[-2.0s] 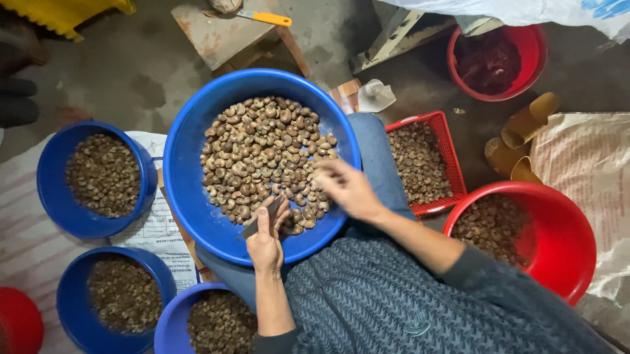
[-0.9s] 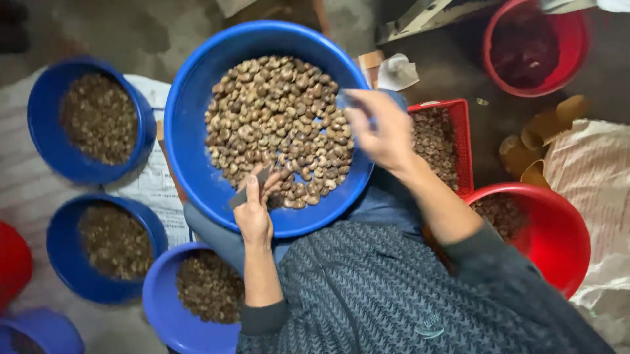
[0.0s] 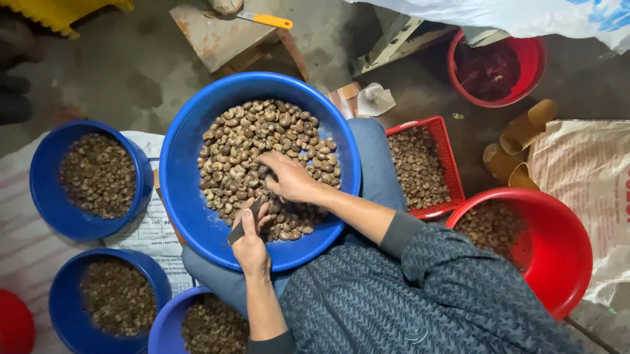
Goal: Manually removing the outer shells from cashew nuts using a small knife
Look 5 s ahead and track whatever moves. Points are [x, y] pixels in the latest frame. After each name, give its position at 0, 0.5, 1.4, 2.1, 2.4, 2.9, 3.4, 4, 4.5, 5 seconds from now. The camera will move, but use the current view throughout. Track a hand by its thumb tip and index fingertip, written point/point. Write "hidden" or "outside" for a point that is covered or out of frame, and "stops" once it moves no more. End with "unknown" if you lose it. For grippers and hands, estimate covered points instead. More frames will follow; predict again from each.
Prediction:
small dark knife: [244, 222] [252, 222] [260, 218] stops
cashew nut: hidden [266, 189] [276, 193] [280, 196] [280, 196] [280, 195] [280, 196] [281, 197] [292, 188] hidden
left hand: [246, 212]/[250, 201] [252, 210]/[259, 198] [268, 205]/[272, 195] [271, 204]/[276, 194] [271, 205]/[277, 196] [267, 205]/[275, 195] stops
right hand: [269, 180]/[258, 160] [271, 188]/[265, 173] [283, 198]/[274, 175] [286, 207]/[279, 190] [286, 206]/[280, 189] [283, 206]/[281, 193] [285, 202]/[282, 190] [284, 204]/[280, 192] [293, 186]/[291, 175] [465, 180]/[470, 180]

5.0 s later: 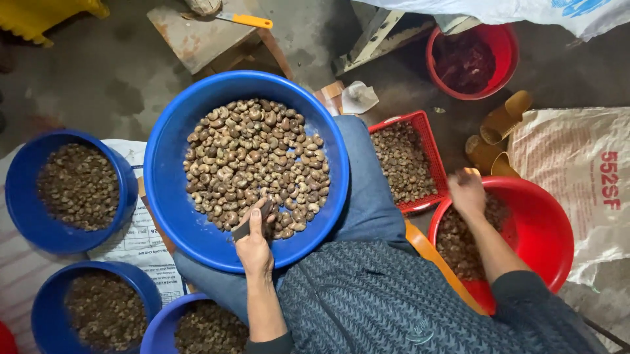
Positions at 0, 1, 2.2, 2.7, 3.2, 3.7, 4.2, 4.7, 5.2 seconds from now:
small dark knife: [251, 222] [234, 231] [243, 220] stops
left hand: [256, 211]/[262, 202] [233, 221]/[236, 207] [242, 212]/[246, 200] [238, 215]/[241, 201] [239, 216]/[242, 201] [243, 215]/[246, 200] [243, 213]/[246, 198] [241, 216]/[243, 202] [240, 215]/[242, 202]
right hand: [452, 174]/[457, 174] [257, 176]/[250, 172] [267, 202]/[264, 195] [262, 207]/[259, 196] [258, 204]/[258, 195] [262, 200]/[257, 192] stops

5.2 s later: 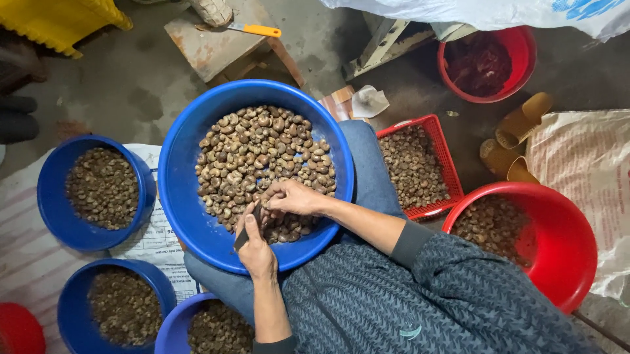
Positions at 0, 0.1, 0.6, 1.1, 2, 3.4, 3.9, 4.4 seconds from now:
right hand: [270, 205]/[263, 201] [274, 202]/[267, 193] [445, 194]/[456, 184] [444, 175]/[448, 161] [279, 172]/[277, 162] [275, 205]/[271, 194] [274, 209]/[271, 198] [277, 210]/[271, 197]

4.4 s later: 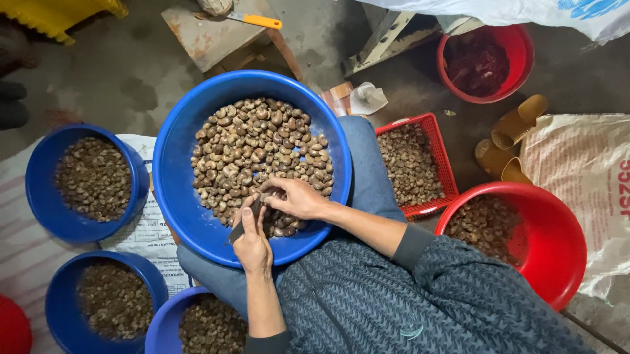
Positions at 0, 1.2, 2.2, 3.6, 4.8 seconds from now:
small dark knife: [245, 219] [245, 226] [247, 223] [250, 222] [227, 229]
left hand: [246, 211]/[251, 198] [248, 215]/[252, 201] [247, 214]/[250, 201] [251, 213]/[256, 201] [230, 213]/[234, 202]
right hand: [268, 204]/[263, 191] [268, 201]/[264, 193] [268, 203]/[262, 191] [423, 168]/[431, 161] [251, 176]/[246, 172]

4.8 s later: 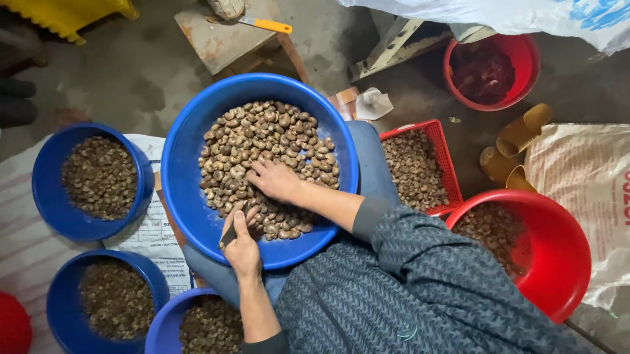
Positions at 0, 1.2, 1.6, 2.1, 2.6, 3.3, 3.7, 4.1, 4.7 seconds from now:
small dark knife: [233, 227] [242, 218] stops
right hand: [258, 176]/[253, 172] [258, 193]/[252, 183] [257, 195]/[251, 187] [260, 202]/[256, 195] [258, 202]/[255, 194] [258, 198]/[255, 191] stops

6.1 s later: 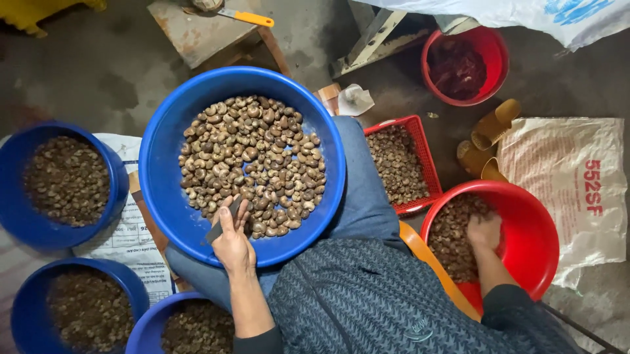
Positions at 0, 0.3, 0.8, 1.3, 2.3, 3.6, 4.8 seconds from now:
left hand: [223, 210]/[228, 199] [220, 211]/[226, 198] [211, 211]/[216, 196] [212, 210]/[216, 197] [221, 206]/[225, 193] [219, 211]/[223, 198] [219, 210]/[223, 198]
right hand: [474, 213]/[488, 214] [363, 147]/[356, 130] [243, 175]/[239, 173] [256, 175]/[258, 175] [241, 194]/[238, 185] [237, 196]/[235, 188] [237, 191]/[236, 190]

